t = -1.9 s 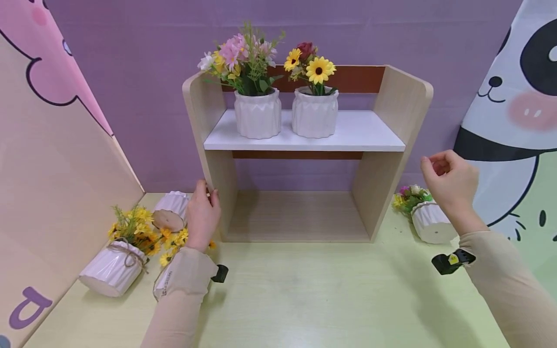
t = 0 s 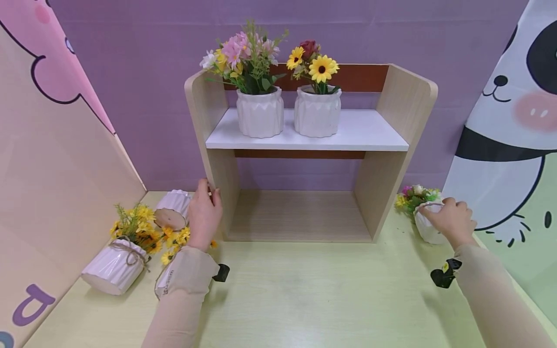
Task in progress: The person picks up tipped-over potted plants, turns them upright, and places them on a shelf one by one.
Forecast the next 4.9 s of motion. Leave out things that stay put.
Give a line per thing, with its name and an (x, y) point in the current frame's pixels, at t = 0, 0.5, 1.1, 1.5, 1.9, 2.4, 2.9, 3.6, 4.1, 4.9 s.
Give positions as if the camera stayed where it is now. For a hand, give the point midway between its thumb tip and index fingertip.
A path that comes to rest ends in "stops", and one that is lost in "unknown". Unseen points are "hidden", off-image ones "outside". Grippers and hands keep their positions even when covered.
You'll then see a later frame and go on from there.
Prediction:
white pot with purple and peach roses: (427, 216) (428, 215) (428, 214) (427, 215) (429, 217) (431, 217) (433, 218) (435, 219) (437, 220) (439, 222)
right hand: (420, 205) (422, 210) (417, 207) (416, 209) (418, 211) (420, 212) (423, 215) (427, 219) (431, 222) (434, 225)

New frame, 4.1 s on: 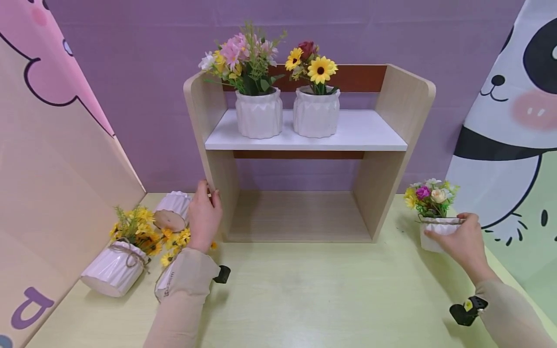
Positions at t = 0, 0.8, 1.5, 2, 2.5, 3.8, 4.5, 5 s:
white pot with purple and peach roses: (436, 219) (438, 221) (443, 211) (449, 200) (450, 188) (442, 153) (411, 122) (391, 110)
right hand: (430, 221) (433, 224) (439, 216) (448, 206) (448, 194) (440, 158) (408, 128) (387, 116)

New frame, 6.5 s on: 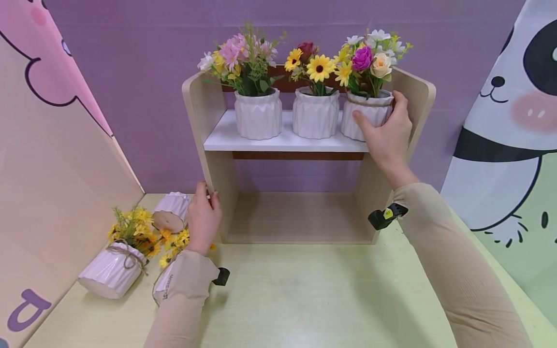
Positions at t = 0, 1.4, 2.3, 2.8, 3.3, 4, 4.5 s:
white pot with small yellow sunflowers: (170, 269) (170, 269) (170, 269) (170, 269) (182, 266) (185, 265) (187, 264)
left hand: (209, 189) (208, 194) (197, 228) (192, 239) (192, 250) (192, 257) (192, 258)
right hand: (363, 103) (410, 122) (404, 124) stops

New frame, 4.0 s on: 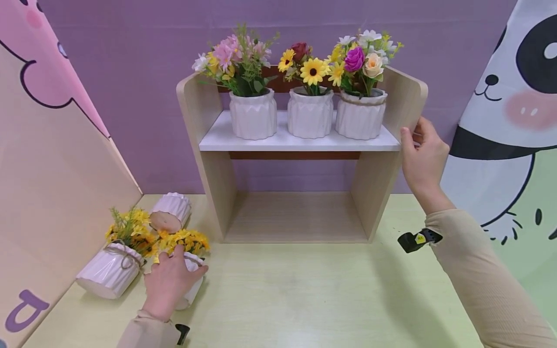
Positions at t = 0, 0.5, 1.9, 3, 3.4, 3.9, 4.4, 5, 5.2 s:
white pot with small yellow sunflowers: (181, 264) (184, 263) (211, 251) (245, 240) (270, 231) (292, 224) (300, 220) (302, 217) (302, 216)
left hand: (189, 257) (189, 257) (211, 250) (241, 245) (264, 236) (285, 227) (295, 229) (298, 226) (300, 224)

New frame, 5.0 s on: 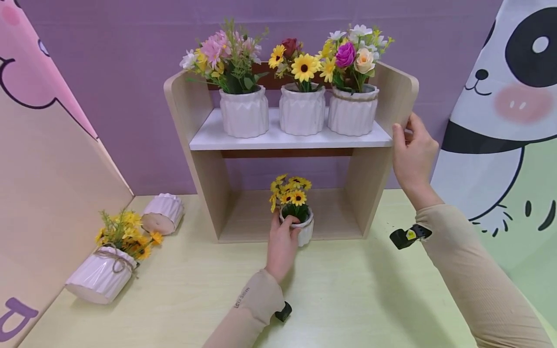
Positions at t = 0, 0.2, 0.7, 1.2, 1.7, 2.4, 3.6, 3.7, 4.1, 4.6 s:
white pot with small yellow sunflowers: (296, 216) (296, 214) (304, 209) (317, 204) (329, 202) stops
left hand: (292, 224) (294, 222) (301, 218) (313, 211) (323, 211) (319, 211) (279, 223) (274, 224) (255, 226) (228, 228)

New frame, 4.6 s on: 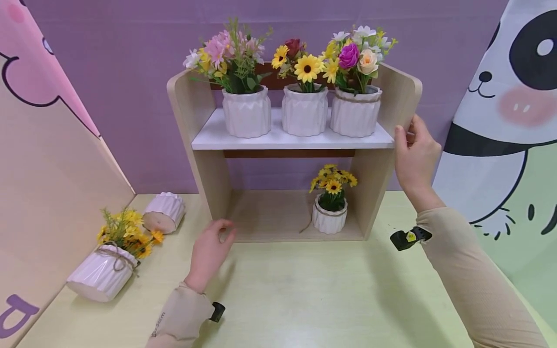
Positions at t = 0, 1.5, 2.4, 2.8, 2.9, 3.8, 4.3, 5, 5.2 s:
white pot with yellow and orange flowers and twine bow: (111, 258) (111, 258) (111, 258) (110, 256) (111, 257) (107, 258) (102, 261) (98, 263) (96, 264)
left hand: (229, 227) (147, 247) (129, 251) (126, 251) (125, 251) (119, 253) (113, 257) (98, 259) (96, 261)

